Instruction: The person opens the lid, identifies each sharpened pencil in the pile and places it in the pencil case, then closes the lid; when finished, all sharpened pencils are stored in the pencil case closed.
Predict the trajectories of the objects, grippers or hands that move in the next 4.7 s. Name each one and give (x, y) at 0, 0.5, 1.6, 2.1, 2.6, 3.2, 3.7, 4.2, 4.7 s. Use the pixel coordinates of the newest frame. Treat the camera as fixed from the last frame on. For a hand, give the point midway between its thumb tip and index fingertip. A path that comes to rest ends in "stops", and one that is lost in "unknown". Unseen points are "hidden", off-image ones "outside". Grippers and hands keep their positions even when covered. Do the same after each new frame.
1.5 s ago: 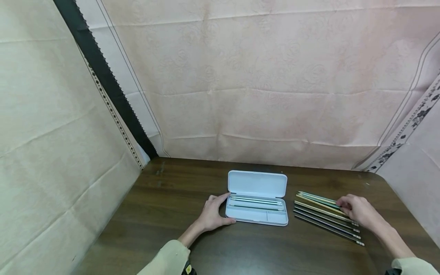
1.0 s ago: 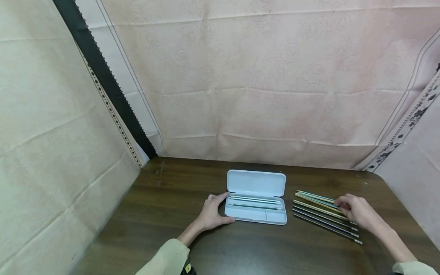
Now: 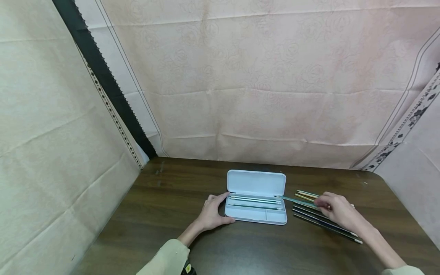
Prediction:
green sharpened pencil: (302, 203) (283, 202) (255, 201) stops
yellow sharpened pencil: (311, 195) (311, 195) (311, 195) (311, 195) (311, 195) (311, 195) (311, 195) (311, 195) (327, 198)
right hand: (314, 207) (297, 206) (268, 205) (266, 205) (271, 202) (315, 198) (336, 203) (340, 206) (341, 205)

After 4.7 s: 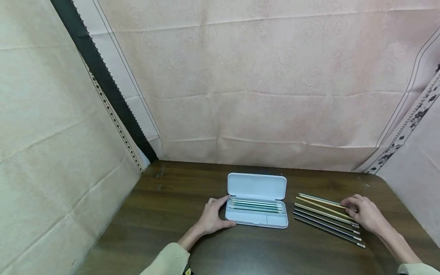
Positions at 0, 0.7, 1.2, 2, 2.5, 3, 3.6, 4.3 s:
yellow sharpened pencil: (325, 202) (325, 203) (325, 204) (322, 207) (314, 207) (303, 208) (277, 206) (261, 206)
right hand: (342, 208) (342, 210) (343, 211) (339, 212) (330, 213) (314, 212) (290, 210) (278, 209)

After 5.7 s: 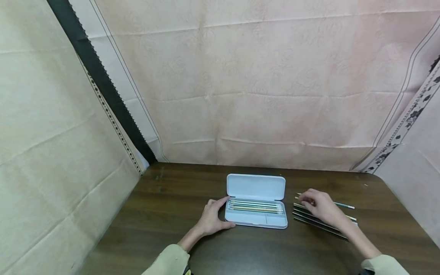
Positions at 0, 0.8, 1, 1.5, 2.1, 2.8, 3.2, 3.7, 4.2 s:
green sharpened pencil: (335, 202) (335, 202) (335, 202) (335, 202) (325, 199) (325, 201) (323, 202) (317, 203) (309, 204)
right hand: (298, 202) (336, 205) (338, 205) (337, 205) (335, 204) (339, 206) (337, 207) (331, 208) (323, 208)

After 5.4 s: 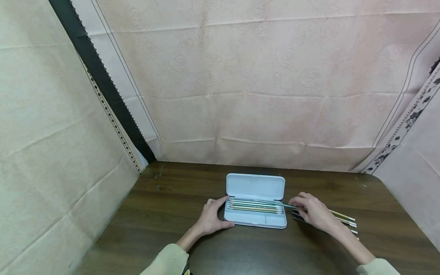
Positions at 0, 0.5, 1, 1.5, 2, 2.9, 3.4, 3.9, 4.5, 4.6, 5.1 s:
green sharpened pencil: (280, 204) (264, 202) (256, 203) stops
right hand: (292, 207) (281, 207) (274, 207) (268, 207) (267, 208) (268, 207) (280, 192) (289, 181) (285, 177) stops

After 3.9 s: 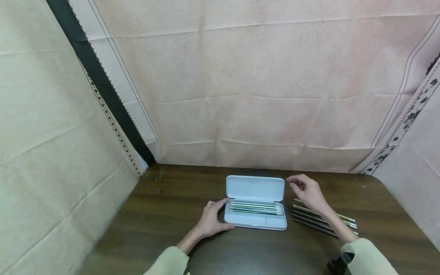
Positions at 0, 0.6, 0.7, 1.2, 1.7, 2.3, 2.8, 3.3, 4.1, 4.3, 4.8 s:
light blue pencil case: (256, 203) (256, 203) (256, 203) (256, 203) (255, 205) (255, 207) (256, 209) (255, 210) stops
left hand: (231, 211) (231, 211) (231, 211) (231, 211) (231, 211) (230, 211) (230, 210) (224, 189) (231, 200) (230, 204) (231, 213)
right hand: (288, 183) (285, 178) (284, 178) (282, 180) (282, 183) (281, 188) (281, 193) (281, 194) (281, 204) (280, 208) (280, 217)

